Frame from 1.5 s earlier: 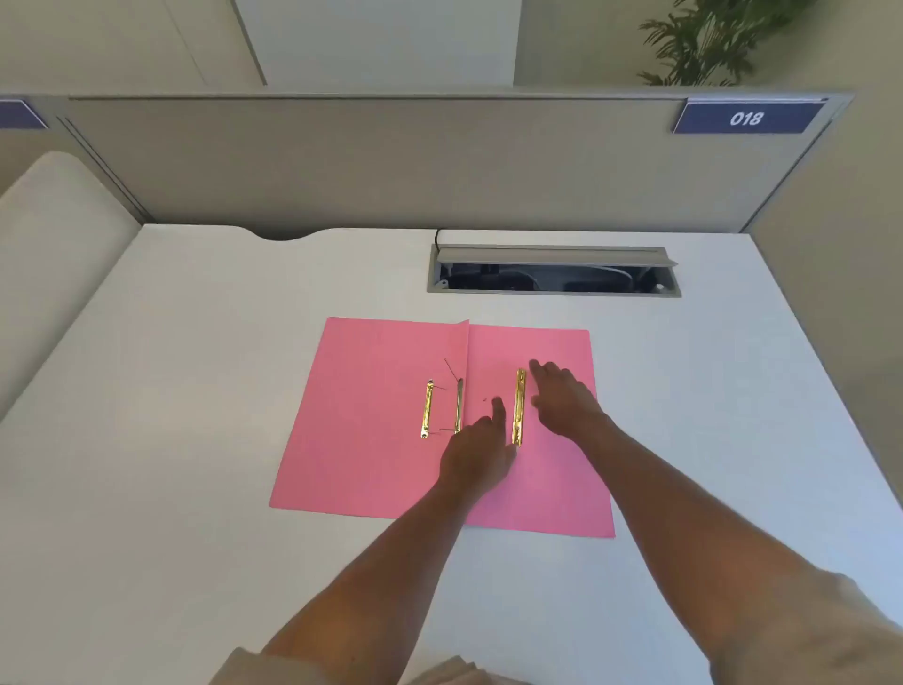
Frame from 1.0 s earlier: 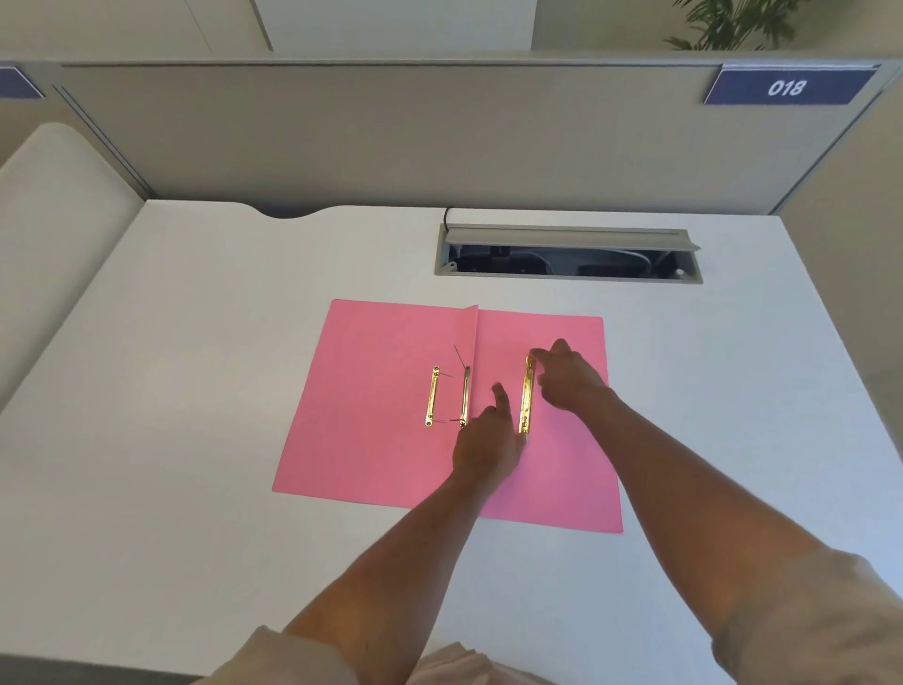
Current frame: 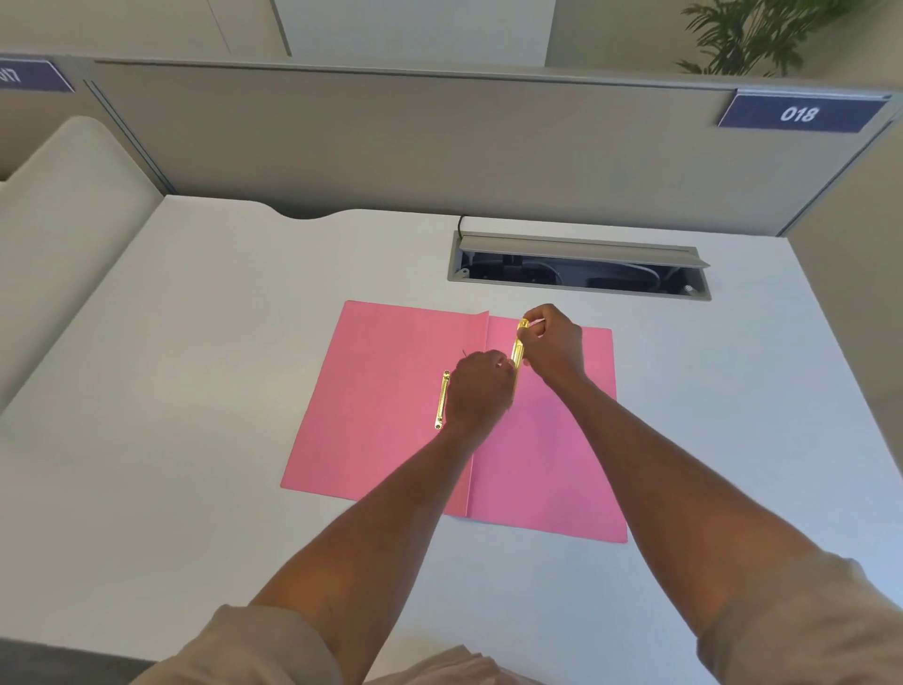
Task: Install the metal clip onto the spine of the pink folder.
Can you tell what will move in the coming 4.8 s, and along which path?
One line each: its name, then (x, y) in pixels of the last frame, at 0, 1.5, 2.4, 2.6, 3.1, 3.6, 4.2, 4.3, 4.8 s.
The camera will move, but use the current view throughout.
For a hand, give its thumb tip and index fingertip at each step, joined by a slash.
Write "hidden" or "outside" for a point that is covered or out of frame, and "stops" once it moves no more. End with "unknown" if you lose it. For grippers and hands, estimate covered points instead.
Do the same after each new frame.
gold metal clip bar: (518, 352) (455, 372) (458, 378) (458, 380) (459, 378) (459, 379) (466, 389) (469, 394) (473, 400)
left hand: (502, 361)/(507, 375) (450, 378)/(454, 386) (451, 382)/(457, 384) (452, 383)/(457, 383) (456, 380)/(460, 384) (455, 382)/(459, 385) (463, 395)/(462, 395) (467, 399)/(465, 399) (472, 405)/(465, 407)
right hand: (523, 331)/(522, 321) (470, 360)/(465, 360) (471, 419)/(465, 409) (463, 433)/(455, 427) (470, 413)/(453, 415) (471, 417)/(452, 416) (482, 413)/(475, 411) (481, 411)/(478, 413) (479, 417)/(487, 417)

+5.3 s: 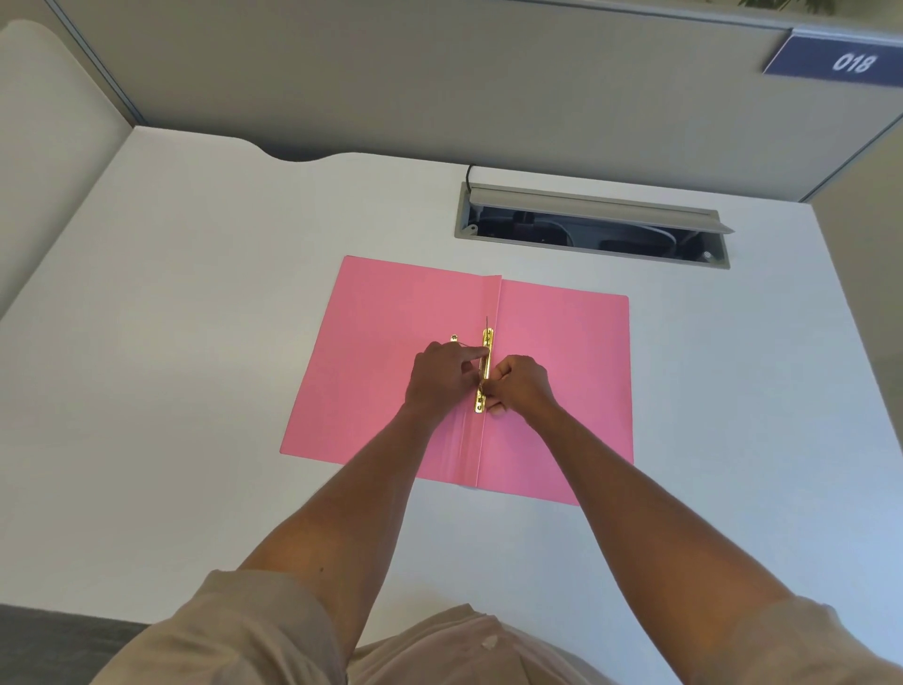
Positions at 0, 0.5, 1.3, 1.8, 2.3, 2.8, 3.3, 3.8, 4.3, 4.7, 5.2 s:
left hand: (474, 372)/(487, 353) (483, 374)/(483, 351) (479, 370)/(485, 337) (478, 369)/(482, 338) (478, 370)/(482, 339) (476, 372)/(482, 336) (475, 371)/(482, 335) (476, 370)/(482, 338) (479, 370)/(483, 338) (479, 369)/(484, 339) (481, 373)/(489, 352)
right hand: (489, 387)/(496, 383) (496, 337)/(492, 333) (504, 331)/(498, 333) (500, 331)/(494, 332) (499, 329)/(492, 329) (497, 329)/(492, 332) (497, 326)/(485, 329) (493, 325)/(494, 327) (499, 327)/(504, 332) (504, 324)/(505, 326) (480, 388)/(493, 394)

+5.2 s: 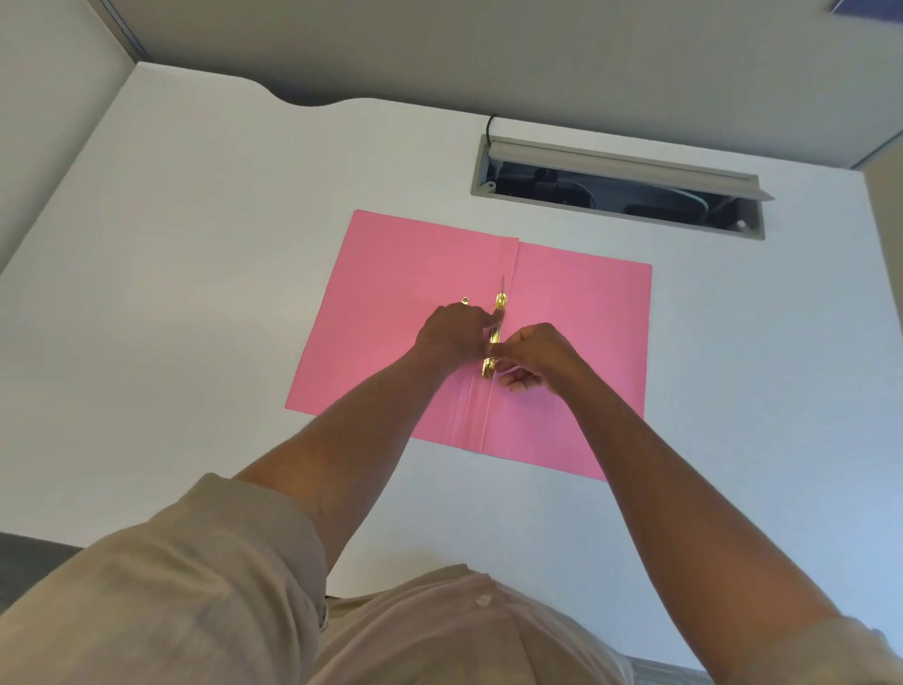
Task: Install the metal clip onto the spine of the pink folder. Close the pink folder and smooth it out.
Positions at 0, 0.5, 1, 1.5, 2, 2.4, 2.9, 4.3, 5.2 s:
left hand: (491, 338)/(501, 316) (487, 345)/(499, 318) (487, 344)/(500, 312) (484, 343)/(500, 313) (490, 365)/(500, 316) (491, 364)/(499, 313) (489, 363)/(498, 313) (359, 296)/(315, 264) (320, 254)/(336, 257)
right hand: (489, 352)/(503, 359) (509, 382)/(491, 376) (508, 383)/(489, 385) (495, 388)/(477, 383) (495, 390)/(479, 385) (503, 396)/(496, 395) (537, 381)/(551, 364) (535, 354)/(566, 318) (534, 353)/(567, 317)

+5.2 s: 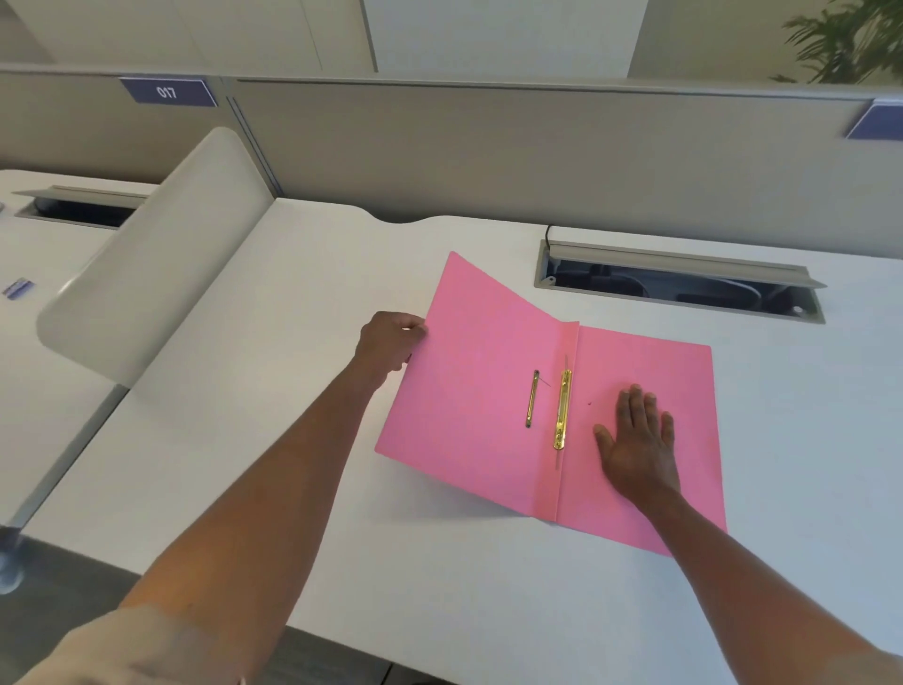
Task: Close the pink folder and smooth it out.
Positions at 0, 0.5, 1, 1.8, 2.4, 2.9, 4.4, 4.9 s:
pink folder: (560, 412) (607, 422) (675, 445) (660, 433) (640, 436) (640, 436) (634, 437) (627, 424)
left hand: (418, 334)/(429, 337) (531, 315)/(540, 309) (689, 371)/(689, 336) (745, 444)/(736, 422) (734, 455)/(720, 444) (712, 451)/(709, 427) (566, 427)/(571, 415) (562, 422)/(561, 376)
right hand: (602, 427)/(631, 394) (602, 428)/(630, 395) (676, 442)/(701, 410) (746, 457)/(764, 425) (749, 455)/(766, 426) (740, 451)/(763, 424) (674, 453)/(699, 428) (667, 442)/(702, 426)

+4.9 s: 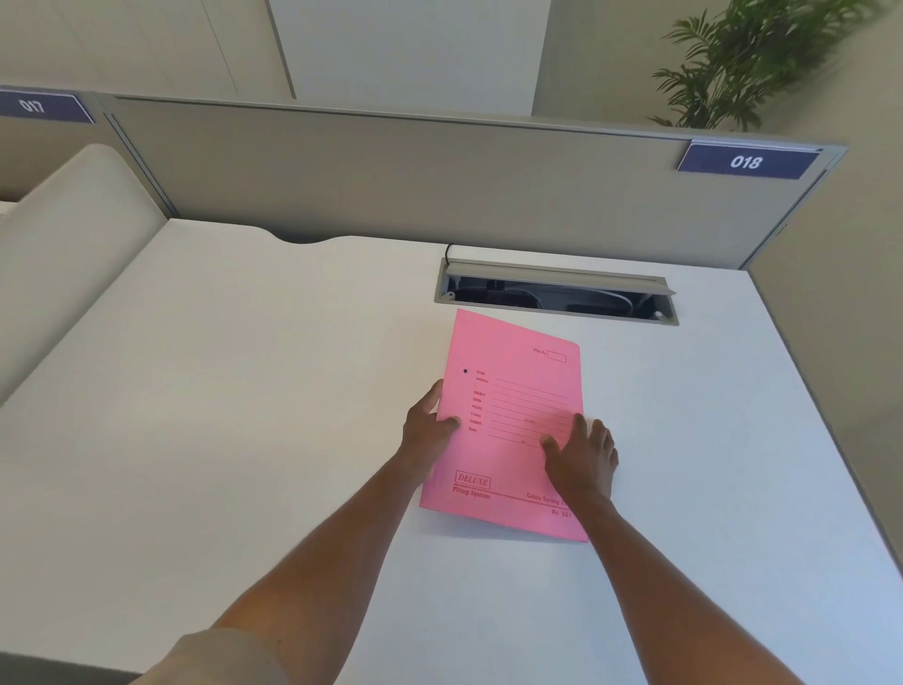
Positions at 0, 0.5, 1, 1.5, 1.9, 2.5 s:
pink folder: (512, 424) (436, 403) (383, 359) (369, 326) (373, 316) (374, 314)
left hand: (451, 427)/(451, 383) (370, 409)/(376, 370) (320, 359)/(303, 329) (314, 321)/(299, 298) (319, 311)/(307, 291) (345, 313)/(339, 288)
right hand: (548, 437)/(578, 420) (494, 408)/(513, 382) (438, 362)/(448, 333) (420, 327)/(423, 311) (419, 318)/(426, 298) (397, 320)/(410, 296)

